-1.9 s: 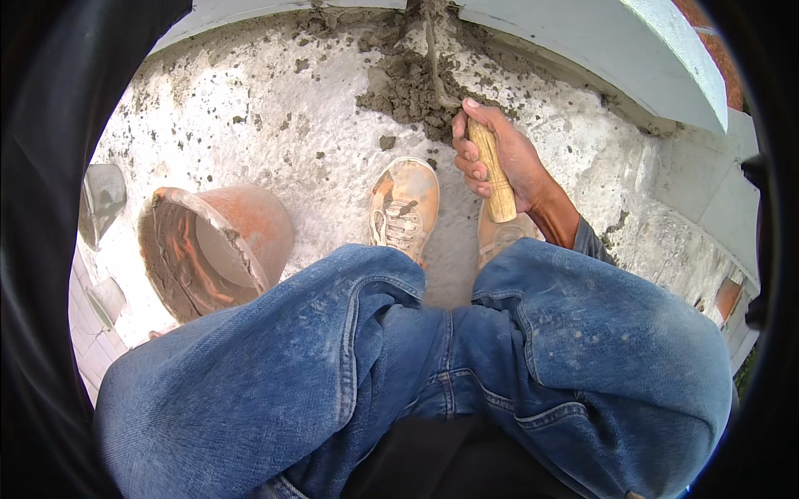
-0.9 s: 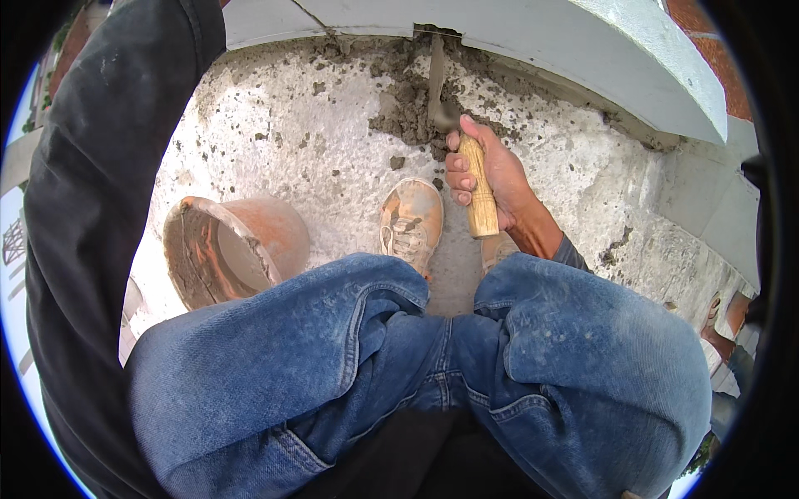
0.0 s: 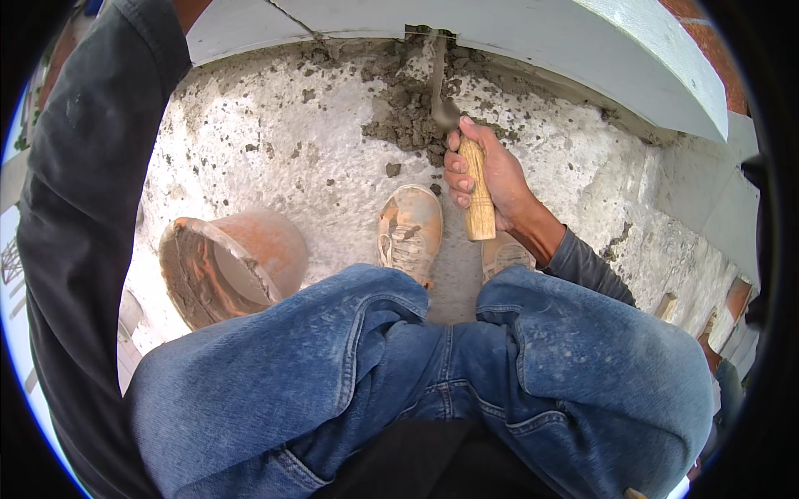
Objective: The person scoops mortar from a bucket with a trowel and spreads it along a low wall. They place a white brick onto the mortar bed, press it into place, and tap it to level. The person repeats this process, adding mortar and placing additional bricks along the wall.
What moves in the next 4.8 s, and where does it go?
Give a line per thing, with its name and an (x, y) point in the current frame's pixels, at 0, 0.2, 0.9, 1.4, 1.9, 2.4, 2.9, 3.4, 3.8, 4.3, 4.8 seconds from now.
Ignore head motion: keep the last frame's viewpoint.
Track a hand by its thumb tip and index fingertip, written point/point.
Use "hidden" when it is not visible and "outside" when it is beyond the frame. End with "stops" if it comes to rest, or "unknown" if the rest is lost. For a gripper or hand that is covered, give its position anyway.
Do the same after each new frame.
wooden-handled trowel: (447, 120) (468, 163) (461, 149) (416, 136) (425, 147) (441, 166) (496, 129) (491, 161) (501, 151) stops
large white brick: (524, 31) (524, 31) (524, 31) (524, 31) (524, 31) (524, 31) (524, 31) (524, 31) (524, 31) outside outside
left hand: outside outside outside outside outside outside outside (283, 8)/outside (273, 38)/outside (283, 29)/outside (281, 26)/outside
right hand: (466, 123)/(455, 152) (490, 156)/(481, 186) (482, 139)/(485, 176) (438, 124)/(433, 161) (444, 131)/(438, 166) (466, 156)/(460, 190) (523, 147)/(518, 172) (510, 214)/(521, 195) (534, 213)/(552, 158) (627, 117)/(642, 1) (643, 52)/(645, 12)

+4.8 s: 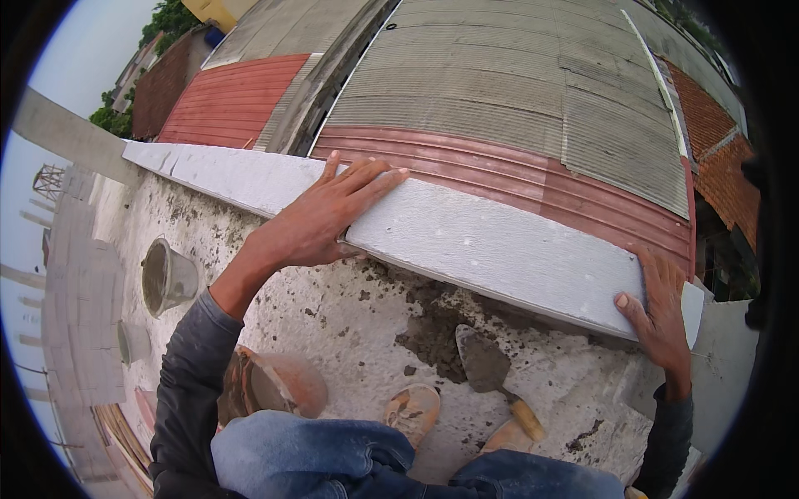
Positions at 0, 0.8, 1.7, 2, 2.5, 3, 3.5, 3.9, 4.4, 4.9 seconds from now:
wooden-handled trowel: (494, 373) (494, 373) (494, 373) (494, 373) (494, 373) (494, 373) (494, 397) (520, 387) (443, 336) (441, 298)
large white brick: (506, 253) (517, 254) (527, 251) stops
left hand: (361, 252)/(404, 173) (358, 252)/(405, 169) (340, 268)/(308, 249) (362, 251)/(366, 252) (360, 267)/(363, 270) (408, 224)/(394, 191) (429, 224)/(414, 203) (424, 220)/(413, 204) (424, 223)/(417, 200) (424, 220)/(418, 199)
right hand: (616, 305)/(638, 252) (611, 298)/(636, 253) (613, 296)/(635, 251) (613, 295)/(636, 250) (612, 295)/(635, 249) (622, 323)/(650, 294) (524, 430)/(531, 415) (544, 403)/(554, 407) (477, 389)/(486, 368) (457, 348)/(458, 318)

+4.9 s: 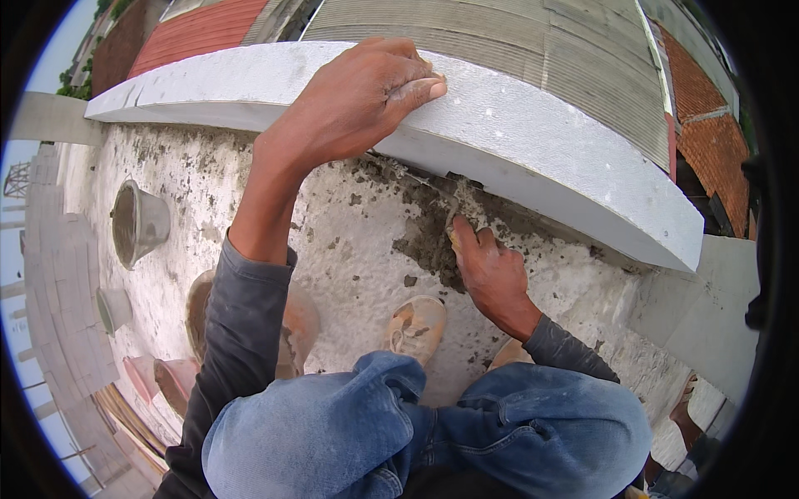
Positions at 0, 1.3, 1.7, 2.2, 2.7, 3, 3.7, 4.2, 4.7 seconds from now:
wooden-handled trowel: (439, 200) (433, 188) (418, 217) (464, 229) (469, 283) (463, 289) (551, 343) (586, 331) (567, 318)
left hand: (440, 90)/(426, 77) (433, 85)/(417, 76) (439, 84)/(419, 77) (438, 83)/(419, 77) (502, 119)/(502, 64) (547, 170)/(555, 103) (657, 240)/(669, 196) (654, 228)/(668, 195) (656, 228)/(667, 195)
right hand: (461, 254)/(461, 220) (464, 232)/(453, 205) (461, 254)/(449, 231) (499, 276)/(507, 258) (489, 326)/(501, 307) (484, 331)/(496, 308) (544, 382)/(555, 376) (557, 381)/(574, 367) (549, 363)/(565, 349)

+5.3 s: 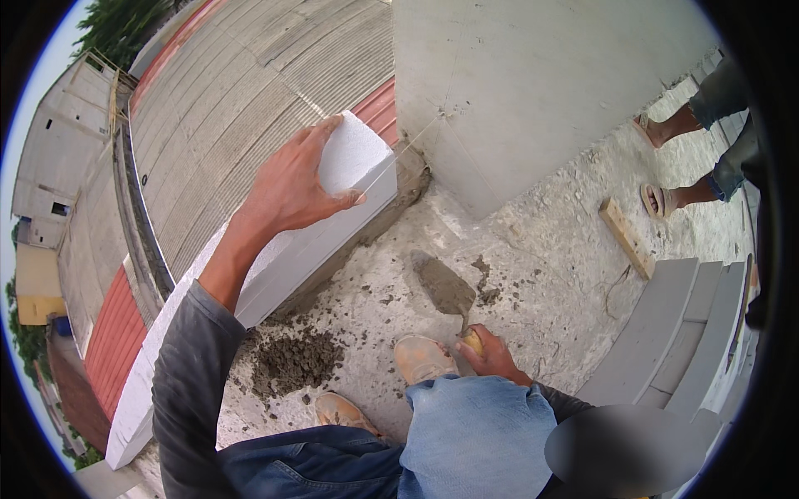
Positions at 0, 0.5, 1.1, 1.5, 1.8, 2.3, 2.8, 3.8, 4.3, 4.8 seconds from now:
wooden-handled trowel: (451, 297) (450, 296) (455, 295) (462, 295) (461, 295) (466, 295) (464, 294) (468, 295) (398, 290) (418, 285)
left hand: (355, 196)/(332, 128) (340, 200)/(324, 128) (317, 234)/(284, 155) (310, 235)/(281, 154) (309, 237)/(282, 155) (325, 223)/(297, 166) (326, 198)/(306, 149) (399, 156)/(376, 117) (320, 175)/(306, 132) (290, 203)/(277, 160)
right hand: (459, 347)/(467, 334) (457, 342)/(467, 328) (458, 341)/(470, 329) (460, 342)/(470, 334) (458, 343)/(471, 330) (462, 343)/(474, 334) (468, 311)/(479, 287) (486, 349)/(492, 331) (447, 325)/(445, 304) (455, 318)/(457, 301)

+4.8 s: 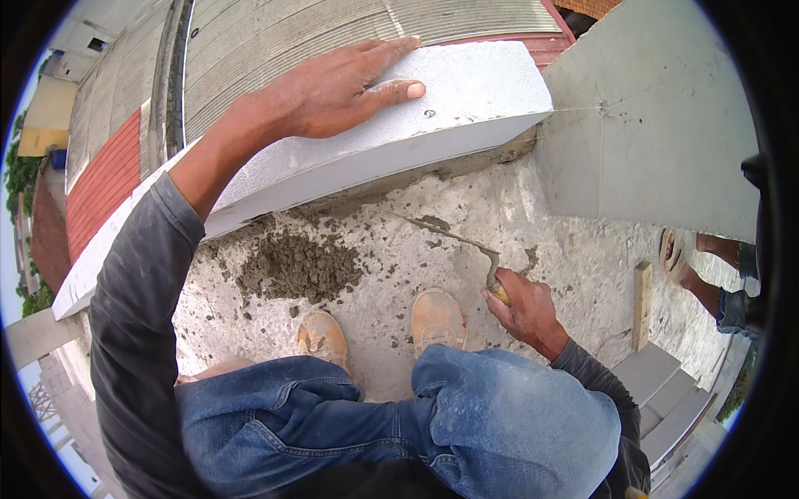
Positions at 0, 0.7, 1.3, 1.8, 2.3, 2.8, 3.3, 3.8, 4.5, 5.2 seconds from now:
wooden-handled trowel: (467, 243) (436, 267) (292, 299) (290, 297) (320, 271) (315, 281) (281, 271) (325, 248) (291, 304) (432, 281)
grey-green mortar bucket: hidden hidden (114, 386) (114, 386) (114, 386) (122, 372) (135, 366) (154, 376) (154, 376) hidden
reddish-pink mortar bucket: hidden hidden (226, 482) (226, 482) (226, 482) (226, 482) (226, 482) (226, 482) (198, 475) (38, 306)
left hand: (414, 94)/(406, 45) (456, 106)/(448, 44) (130, 288)/(108, 241) (187, 418)/(195, 419) (147, 397)/(166, 398) (150, 387)/(152, 386) (149, 387)/(152, 385) (251, 475)/(268, 458) (209, 445)/(215, 447) unknown
right hand: (488, 293)/(496, 278) (470, 312)/(474, 296) (362, 322)/(348, 291) (350, 316)/(340, 290) (366, 310)/(371, 289) (359, 319)/(365, 292) (331, 301)/(332, 278) (377, 256)/(376, 241) (334, 339)/(339, 307) (464, 324)/(476, 303)

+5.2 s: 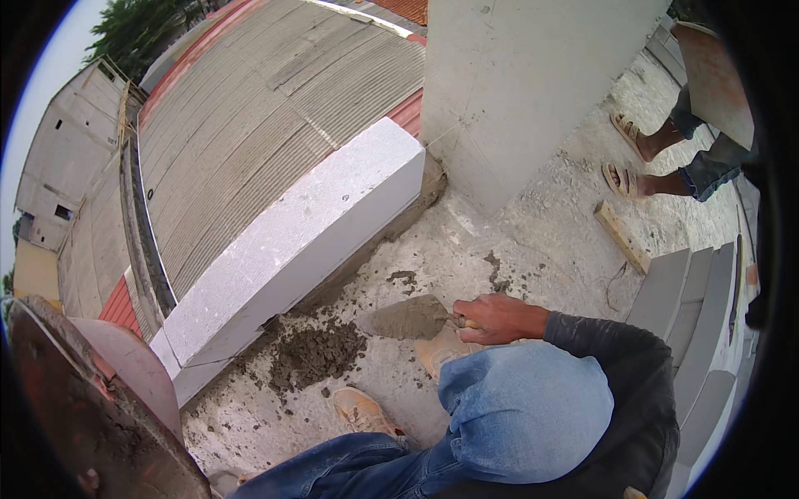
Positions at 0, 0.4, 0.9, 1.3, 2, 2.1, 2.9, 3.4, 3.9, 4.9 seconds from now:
wooden-handled trowel: (419, 318) (581, 278) (479, 283) (485, 311) (533, 299) (535, 297) (548, 274) (478, 267) (437, 277) (436, 260)
reddish-pink mortar bucket: (100, 399) (442, 295) (459, 298) (495, 287) (548, 272) (539, 266) (531, 265) stops
left hand: (85, 455)/(62, 421) (283, 324)/(292, 269) (403, 302)/(408, 277) (445, 299)/(448, 257) (520, 271)/(508, 241) (511, 262)/(488, 253) (365, 182)/(377, 123) (385, 189)/(387, 133) (384, 185)/(389, 127) (376, 182)/(385, 120)
right hand: (461, 337)/(464, 318) (593, 317)/(604, 319) (512, 305)/(532, 295) (514, 327)/(527, 322) (555, 318)/(565, 313) (561, 316)/(569, 310) (578, 302)/(585, 299) (500, 302)/(489, 297) (433, 313)/(438, 300) (426, 295)/(436, 277)

